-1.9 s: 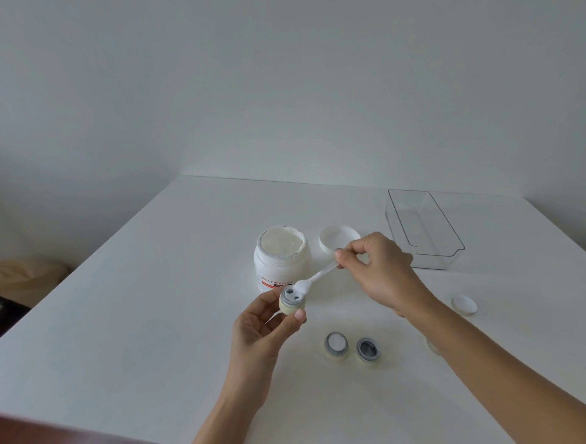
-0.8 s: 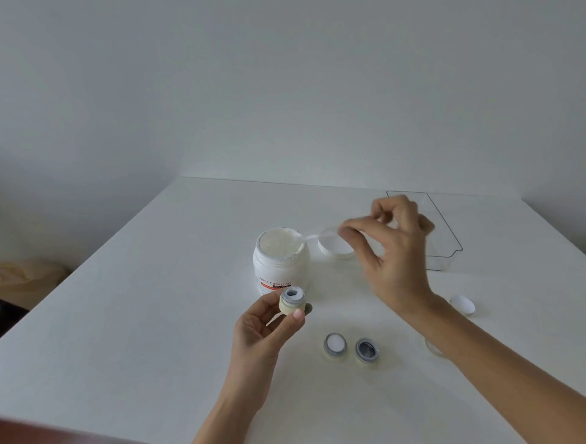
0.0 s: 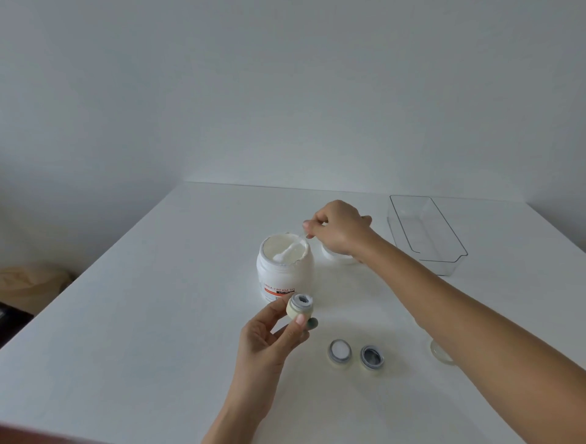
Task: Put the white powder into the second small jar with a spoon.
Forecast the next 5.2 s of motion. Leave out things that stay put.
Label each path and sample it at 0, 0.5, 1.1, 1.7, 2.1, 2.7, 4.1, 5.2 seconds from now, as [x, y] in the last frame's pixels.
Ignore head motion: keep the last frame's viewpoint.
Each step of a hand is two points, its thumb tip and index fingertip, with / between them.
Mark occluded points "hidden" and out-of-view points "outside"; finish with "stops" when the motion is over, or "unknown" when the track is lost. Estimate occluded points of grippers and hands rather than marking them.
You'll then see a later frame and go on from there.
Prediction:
white plastic spoon: [294, 244] [310, 239] [325, 279] [315, 298] [339, 277] hidden [323, 280] [307, 257]
right hand: [306, 220]/[308, 240] [326, 226]/[325, 241] [344, 250]/[344, 274] [338, 289]/[335, 284] [371, 265]/[367, 265] [281, 236]/[288, 242] [342, 253]/[344, 279] [336, 247]/[324, 251]

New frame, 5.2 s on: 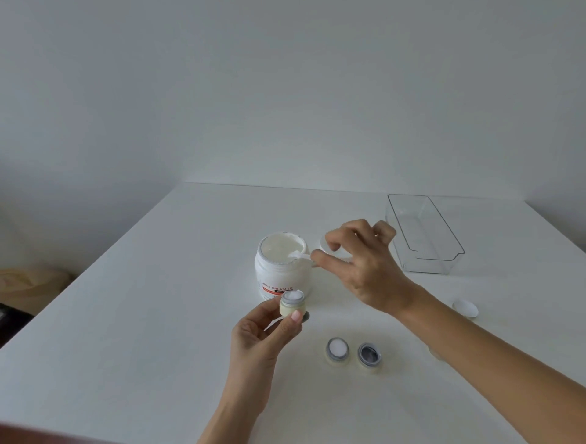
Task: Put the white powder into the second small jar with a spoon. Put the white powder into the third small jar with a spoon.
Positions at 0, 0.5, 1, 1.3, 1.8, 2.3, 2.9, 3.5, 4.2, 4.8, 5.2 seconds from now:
white plastic spoon: [305, 256] [321, 269] [324, 278] [329, 286] [326, 254] [317, 245] [317, 285] [328, 291] [383, 290] [409, 287] [410, 286]
small cream jar with grey rim: [292, 303] [294, 305] [296, 307] [298, 304] [307, 309] [303, 307] [302, 308] [297, 307] [314, 321] hidden hidden
left hand: [299, 315]/[298, 297] [305, 323]/[298, 296] [308, 328]/[298, 299] [305, 321]/[301, 294] [313, 327]/[307, 294] [310, 326]/[304, 296] [309, 325]/[302, 293] [306, 325]/[299, 297] [317, 336]/[315, 312] [388, 387]/[369, 319] [384, 362]/[373, 332]
right hand: [334, 246]/[321, 250] [344, 244]/[344, 261] [342, 249]/[346, 269] [347, 260]/[347, 276] [349, 230]/[347, 248] [345, 228]/[350, 241] [328, 258]/[335, 274] [348, 266]/[355, 287] [415, 280]/[410, 302] [445, 300]/[428, 309] [444, 294]/[437, 304]

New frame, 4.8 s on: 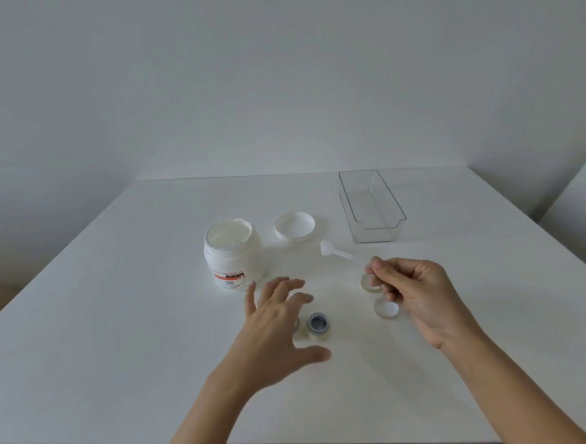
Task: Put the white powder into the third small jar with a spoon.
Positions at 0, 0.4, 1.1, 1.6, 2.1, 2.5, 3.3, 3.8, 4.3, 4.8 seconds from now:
white plastic spoon: [345, 255] [347, 254] [236, 225] [240, 230] [251, 217] [254, 257] [258, 255] [233, 233] [242, 229] [249, 225]
small cream jar with grey rim: [318, 326] [319, 317] [236, 295] [232, 293] [233, 280] [238, 280] [235, 279] stops
left hand: [334, 350]/[317, 291] [331, 328]/[322, 302] [251, 306]/[240, 285] [246, 305]/[235, 285] [248, 291]/[236, 273] [253, 289]/[240, 268] [248, 289]/[238, 272] [251, 294]/[238, 274] [250, 293]/[235, 273] [246, 292]/[235, 273]
right hand: [375, 261]/[365, 273] [377, 257]/[372, 267] [231, 201]/[242, 205] [238, 207]/[256, 218] [267, 201]/[267, 218] [268, 228]/[275, 246] [281, 235]/[281, 238] [229, 210]/[239, 217] [251, 200]/[264, 217] [267, 203]/[266, 221]

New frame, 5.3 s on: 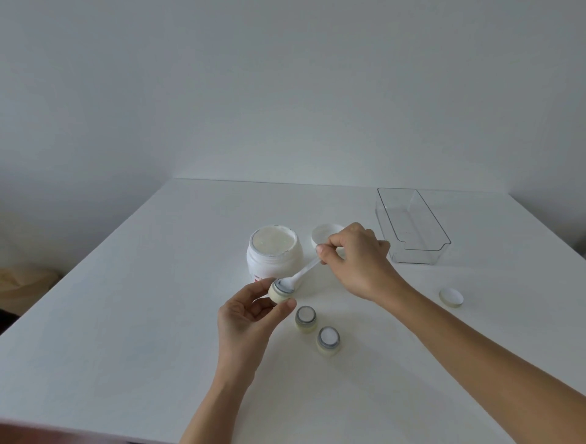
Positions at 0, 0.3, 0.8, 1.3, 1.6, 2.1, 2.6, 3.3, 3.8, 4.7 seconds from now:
white plastic spoon: [303, 271] [303, 263] [300, 288] [310, 245] [281, 238] [284, 243] [294, 231] [300, 269] [299, 266] [310, 238]
left hand: [292, 304]/[281, 282] [288, 302]/[279, 282] [293, 301]/[281, 282] [287, 294]/[278, 277] [288, 296]/[286, 277] [285, 292]/[286, 276] [289, 300]/[283, 279] [291, 301]/[282, 276] [289, 302]/[285, 281] [286, 297]/[284, 281]
right hand: [320, 239]/[324, 259] [324, 238]/[323, 252] [333, 285]/[321, 279] [333, 231]/[335, 238] [281, 222]/[287, 225] [282, 221]/[290, 234] [315, 212]/[314, 230] [321, 240]/[323, 263] [319, 242]/[322, 250] [334, 223]/[335, 228]

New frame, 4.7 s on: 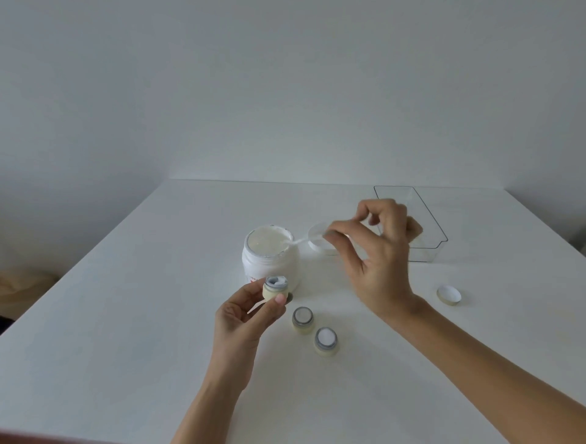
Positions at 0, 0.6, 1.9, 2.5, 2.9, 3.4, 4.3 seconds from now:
white plastic spoon: [305, 239] hidden [292, 260] [297, 280] [304, 239] [297, 235] [288, 229]
right hand: [329, 223]/[330, 228] [276, 221]/[288, 227] [309, 229]/[312, 248] [323, 270]/[325, 272] [336, 221]/[335, 234] [276, 223]/[292, 230] [308, 215]/[311, 229]

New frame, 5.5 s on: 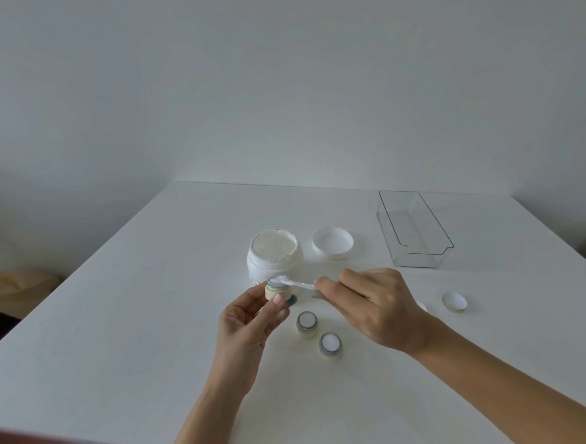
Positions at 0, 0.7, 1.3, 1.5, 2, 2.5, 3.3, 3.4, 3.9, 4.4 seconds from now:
white plastic spoon: [299, 284] [291, 243] [296, 238] [300, 234] [300, 269] [295, 265] [318, 245] [309, 236] [318, 233] [300, 250]
right hand: [322, 283]/[326, 283] [301, 221]/[312, 230] [318, 215]/[326, 233] [323, 221]/[322, 237] [322, 248]/[322, 267] [320, 249]/[324, 263] [350, 233]/[351, 252] [335, 223]/[339, 244] [342, 221]/[350, 235] [336, 237]/[330, 247]

